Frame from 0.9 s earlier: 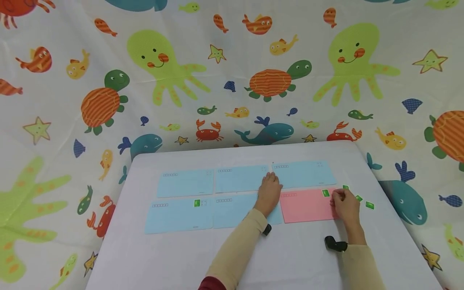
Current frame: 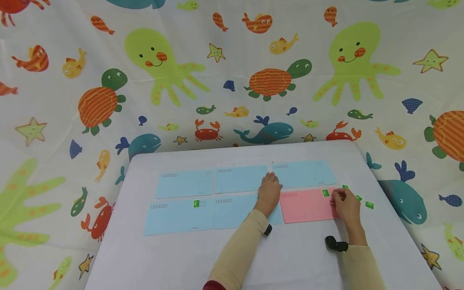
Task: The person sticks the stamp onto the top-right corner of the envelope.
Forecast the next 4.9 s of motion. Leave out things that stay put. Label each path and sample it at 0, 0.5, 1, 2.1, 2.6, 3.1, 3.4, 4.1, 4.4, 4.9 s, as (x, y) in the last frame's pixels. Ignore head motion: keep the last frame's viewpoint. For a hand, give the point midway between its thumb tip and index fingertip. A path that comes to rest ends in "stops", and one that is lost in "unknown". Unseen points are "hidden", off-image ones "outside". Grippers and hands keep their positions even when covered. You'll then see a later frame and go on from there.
green postage stamp: (359, 198) (359, 198) (359, 198) (359, 198) (357, 198) (357, 198) (359, 198) (356, 190) (350, 185) (342, 179)
right hand: (332, 193) (336, 192) (350, 190) (364, 197) (359, 199) (359, 200) (361, 199) (360, 191) (352, 184) (344, 178)

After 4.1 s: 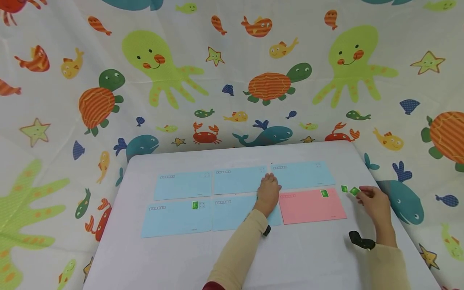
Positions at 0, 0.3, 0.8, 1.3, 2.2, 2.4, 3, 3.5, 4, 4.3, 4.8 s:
green postage stamp: (355, 191) (348, 186) (341, 180) (336, 175) (321, 165) (318, 166) (315, 166) stops
right hand: (358, 191) (350, 185) (342, 179) (337, 174) (321, 165) (319, 166) (316, 165) stops

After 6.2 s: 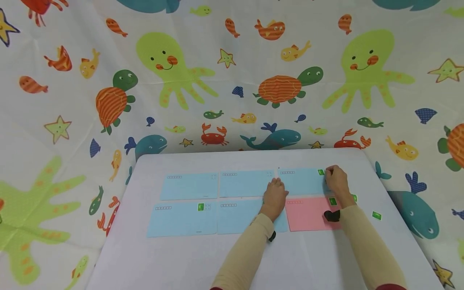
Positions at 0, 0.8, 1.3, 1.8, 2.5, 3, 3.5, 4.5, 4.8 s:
right hand: (325, 171) (324, 173) (324, 176) (322, 179) (319, 183) (326, 184) (340, 185) (361, 190) (360, 192)

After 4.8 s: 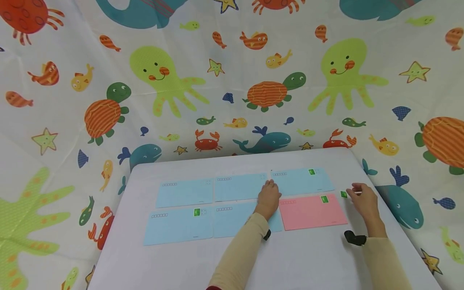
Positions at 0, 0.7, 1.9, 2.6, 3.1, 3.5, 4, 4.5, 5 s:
left hand: (275, 190) (275, 190) (275, 190) (274, 187) (272, 187) (269, 186) (258, 185) (247, 186) (233, 187)

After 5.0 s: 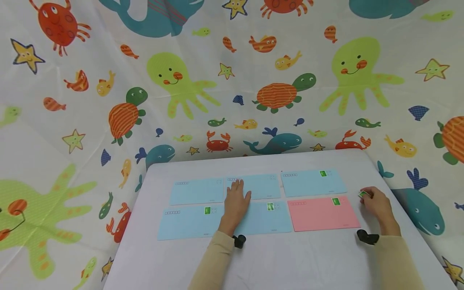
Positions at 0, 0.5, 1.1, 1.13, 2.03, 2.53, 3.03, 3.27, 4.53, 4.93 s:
green postage stamp: (362, 194) (362, 195) (362, 196) (362, 196) (360, 197) (360, 196) (358, 191) (357, 190) (346, 187) (342, 185)
left hand: (242, 187) (230, 188) (227, 192) stops
right hand: (363, 194) (363, 195) (366, 193) (366, 193) (364, 193) (364, 193) (361, 192) (361, 190) (348, 187) (345, 184)

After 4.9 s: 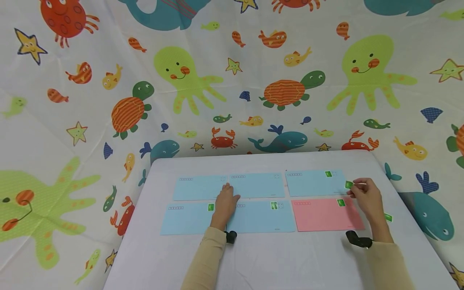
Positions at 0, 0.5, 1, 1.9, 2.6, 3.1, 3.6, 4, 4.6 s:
green postage stamp: (349, 184) (343, 181) (334, 178) (319, 173) (306, 171) (295, 170) (287, 172) (281, 172) (275, 173)
right hand: (351, 184) (346, 180) (336, 179) (319, 172) (306, 170) (295, 167) (286, 171) (281, 172) (276, 173)

